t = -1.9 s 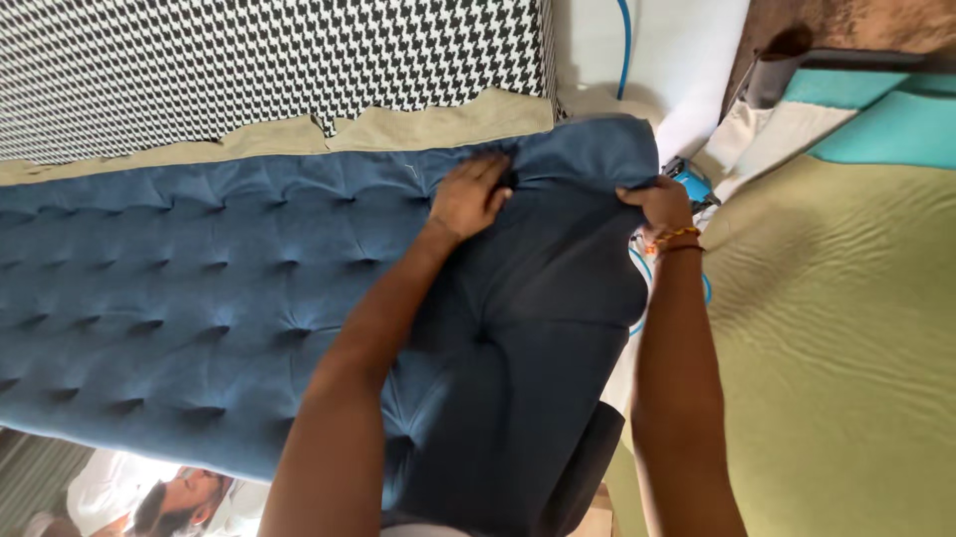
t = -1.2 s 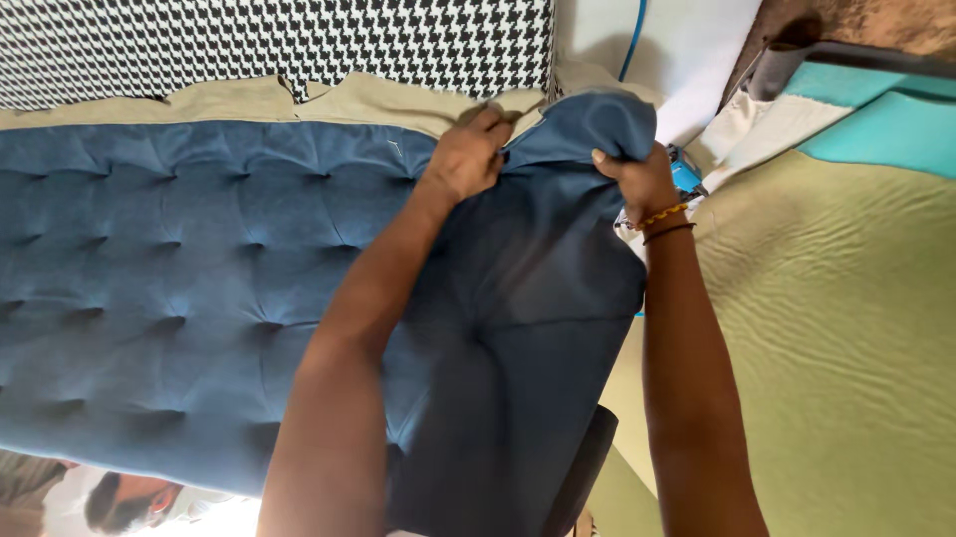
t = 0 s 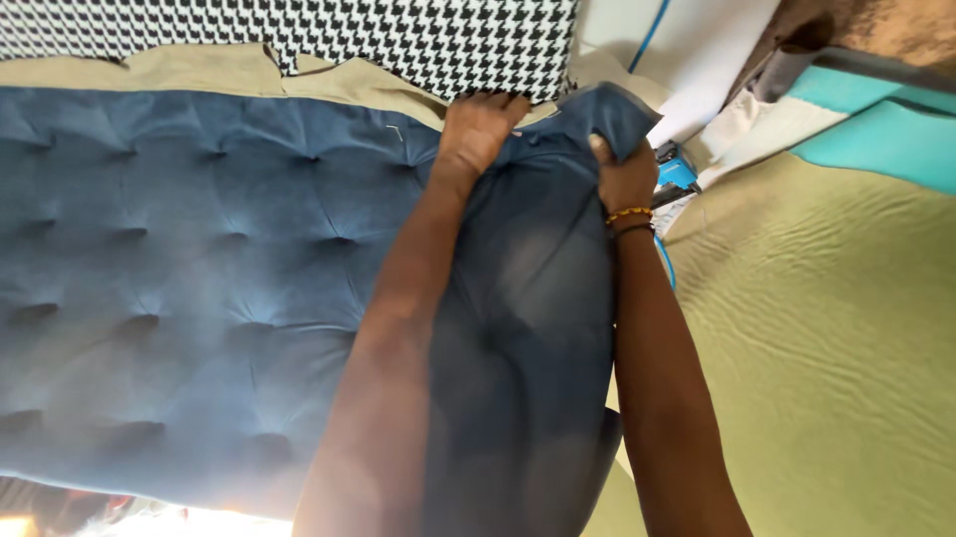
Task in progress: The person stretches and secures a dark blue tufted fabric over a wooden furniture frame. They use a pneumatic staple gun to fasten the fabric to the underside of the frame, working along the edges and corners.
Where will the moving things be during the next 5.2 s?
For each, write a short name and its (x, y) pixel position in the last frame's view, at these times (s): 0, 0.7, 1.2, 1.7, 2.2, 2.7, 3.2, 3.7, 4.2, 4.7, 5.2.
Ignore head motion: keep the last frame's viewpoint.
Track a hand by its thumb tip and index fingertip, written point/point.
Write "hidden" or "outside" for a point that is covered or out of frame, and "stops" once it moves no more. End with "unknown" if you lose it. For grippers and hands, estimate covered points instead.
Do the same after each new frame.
dark blue tufted fabric: (358, 291) (370, 290) (365, 284) (366, 278) (379, 293) (388, 290) (387, 287) (396, 289) (384, 298) (381, 293) (398, 298)
left hand: (513, 106)/(525, 102) (539, 117)/(532, 99) (534, 96)/(537, 94) (541, 102)/(544, 102) (550, 109)/(549, 114) (554, 110)/(552, 114) (553, 105)/(553, 111) (573, 103)/(568, 102) (524, 112)/(523, 88) (515, 168)/(535, 144) (523, 134)/(539, 118)
right hand: (593, 130)/(626, 121) (633, 100)/(654, 93) (655, 137)/(649, 141) (645, 220)/(645, 223) (655, 232)/(658, 230) (643, 236)/(652, 229) (661, 175)/(671, 188) (672, 190)/(676, 207) (638, 210)/(644, 214) (621, 202)/(628, 221) (619, 206)/(626, 221)

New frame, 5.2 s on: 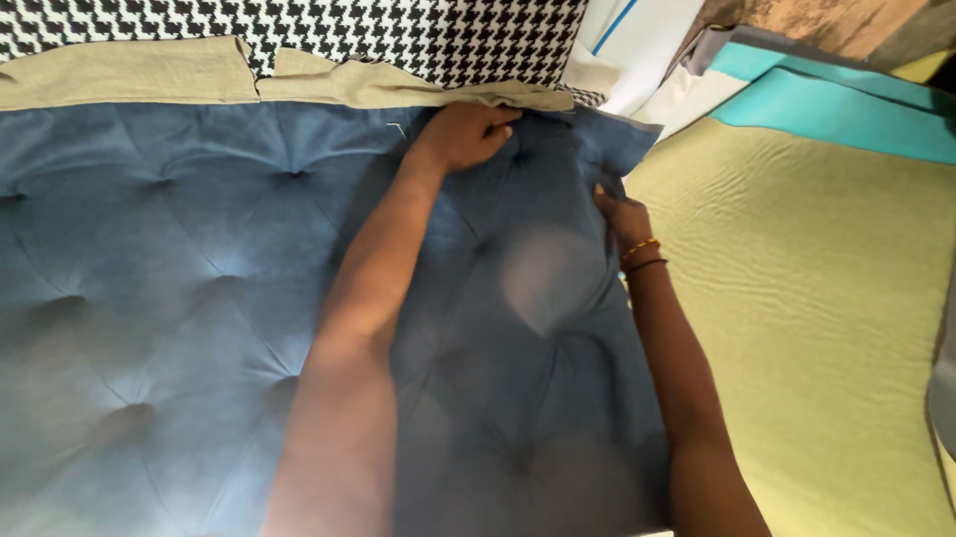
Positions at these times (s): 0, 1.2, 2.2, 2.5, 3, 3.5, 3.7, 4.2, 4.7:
dark blue tufted fabric: (396, 313) (414, 320) (355, 327) (330, 324) (323, 324) (326, 323) (326, 325) (339, 319) (340, 318)
left hand: (507, 132)/(516, 113) (507, 130)/(525, 109) (479, 209)/(481, 183) (396, 217)/(400, 179) (403, 201)/(399, 153) (384, 150)/(392, 119) (384, 149)/(386, 129) (388, 126)/(382, 130) (408, 153)/(409, 121)
right hand: (594, 188)/(596, 199) (572, 98)/(599, 69) (504, 138)/(502, 119) (394, 143)/(401, 91) (410, 119)/(406, 102) (408, 99)/(406, 89) (418, 156)/(399, 131) (406, 105)/(407, 93) (426, 130)/(433, 77)

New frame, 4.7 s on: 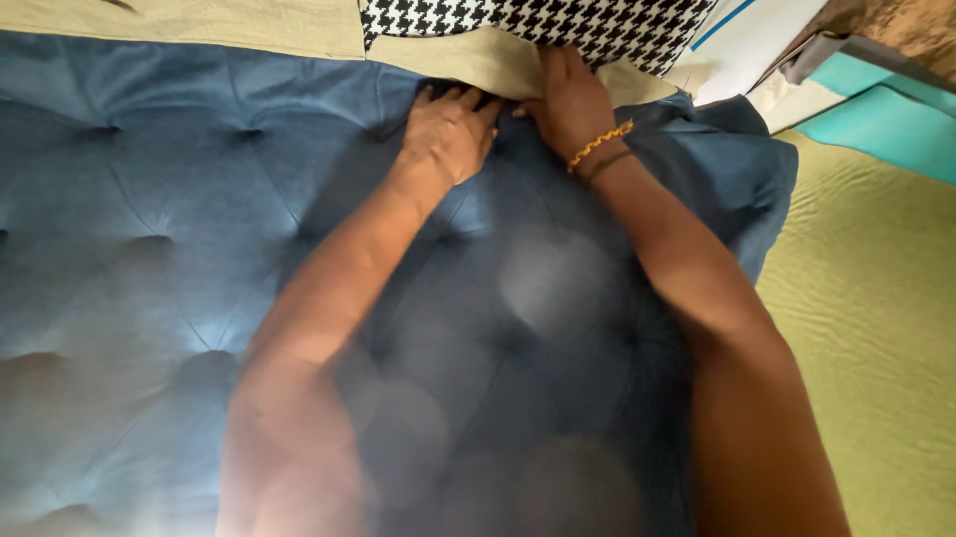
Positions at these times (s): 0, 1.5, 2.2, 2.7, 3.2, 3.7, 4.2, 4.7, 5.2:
dark blue tufted fabric: (403, 291) (401, 301) (429, 298) (413, 298) (422, 299) (444, 299) (405, 289) (470, 298) (473, 304)
left hand: (494, 132)/(499, 98) (485, 127)/(497, 94) (498, 80)/(481, 87) (487, 104)/(468, 116) (480, 95)/(464, 98) (563, 127)/(559, 102) (588, 93)/(556, 97) (644, 125)/(634, 114) (650, 116)/(608, 112)
right hand: (517, 110)/(537, 55) (527, 134)/(515, 114) (516, 120)/(510, 107) (509, 134)/(517, 129) (554, 110)/(559, 99) (590, 119)/(593, 109) (678, 99)/(698, 81) (623, 113)/(617, 110) (603, 119)/(591, 121)

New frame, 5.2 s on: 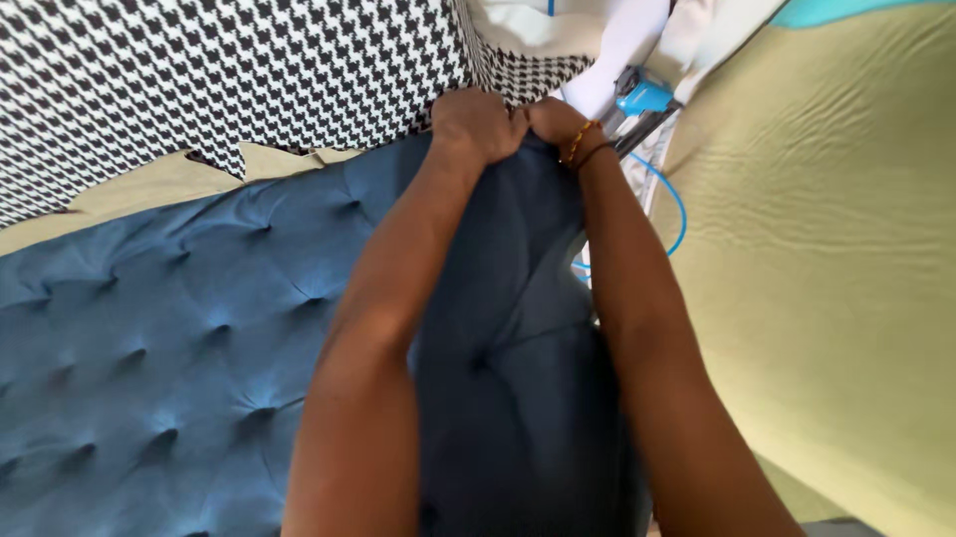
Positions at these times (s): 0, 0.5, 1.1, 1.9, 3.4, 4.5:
dark blue tufted fabric: (418, 343) (383, 339) (401, 349) (400, 343) (393, 326) (391, 329)
left hand: (520, 112)/(489, 121) (460, 130)/(456, 122) (490, 95)/(465, 94) (485, 98)/(447, 113) (437, 27)/outside (492, 218)/(468, 143)
right hand: (515, 119)/(509, 123) (510, 158)/(508, 149) (532, 129)/(535, 160) (540, 151)/(539, 144) (457, 121)/(457, 112) (493, 131)/(477, 136)

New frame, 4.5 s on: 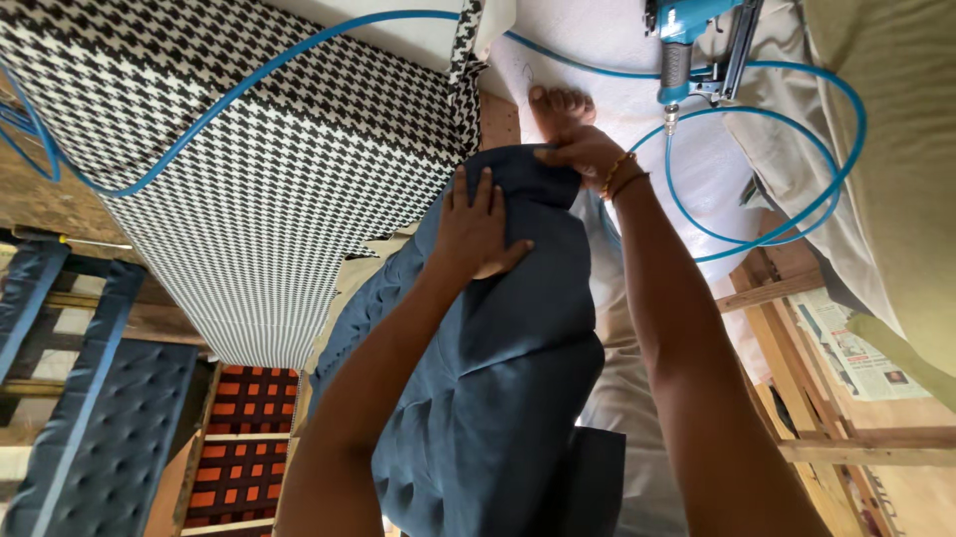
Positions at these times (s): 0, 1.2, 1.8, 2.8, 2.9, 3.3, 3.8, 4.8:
dark blue tufted fabric: (471, 358) (485, 349) (489, 353) (478, 359) (476, 356) (467, 371) (467, 367) (483, 344)
left hand: (529, 245)/(493, 185) (496, 157)/(487, 149) (490, 154)/(480, 143) (478, 229)/(452, 182) (488, 248)/(459, 196) (548, 307)/(535, 270) (533, 239)/(531, 237) (519, 207)/(511, 173)
right hand: (543, 147)/(543, 152) (528, 141)/(535, 144) (521, 153)/(526, 160) (517, 146)/(528, 159) (517, 145)/(526, 157) (512, 142)/(525, 154) (512, 139)/(525, 149) (510, 144)/(515, 163)

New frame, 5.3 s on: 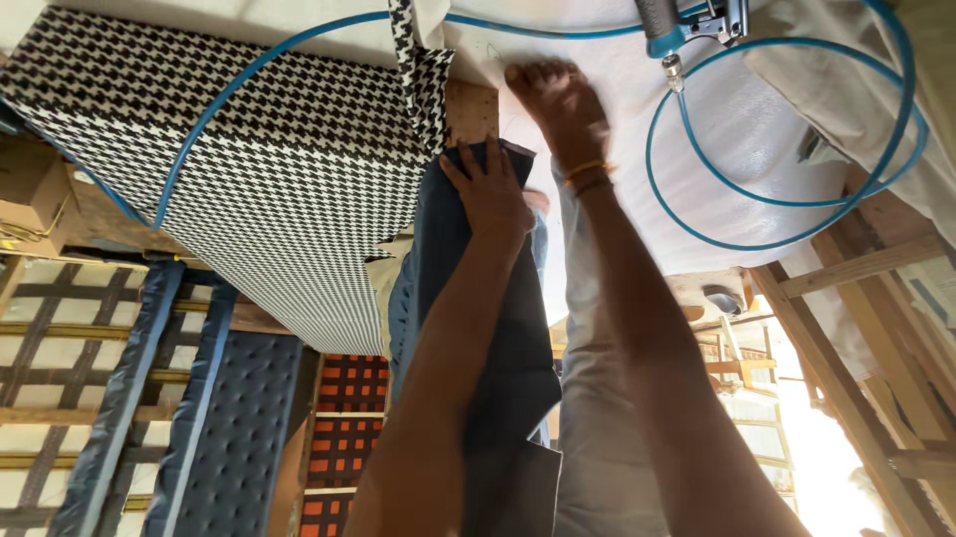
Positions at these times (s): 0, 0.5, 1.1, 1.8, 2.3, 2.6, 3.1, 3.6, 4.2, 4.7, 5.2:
dark blue tufted fabric: (500, 343) (499, 350) (501, 355) (502, 353) (505, 353) (509, 351) (507, 354) (514, 348) (502, 341) (485, 341) (455, 346)
blue pneumatic staple gun: (687, 21) (628, 71) (561, 129) (565, 132) (533, 118) (495, 125) (496, 120) (532, 82) (612, 51) stops
left hand: (521, 205)/(502, 148) (520, 201)/(500, 148) (518, 209)/(500, 150) (517, 202)/(499, 146) (523, 209)/(503, 149) (536, 172)/(514, 133) (534, 193)/(515, 142) (533, 195)/(508, 139) (539, 188)/(511, 144) (507, 144)/(498, 134) (523, 411)/(521, 403)

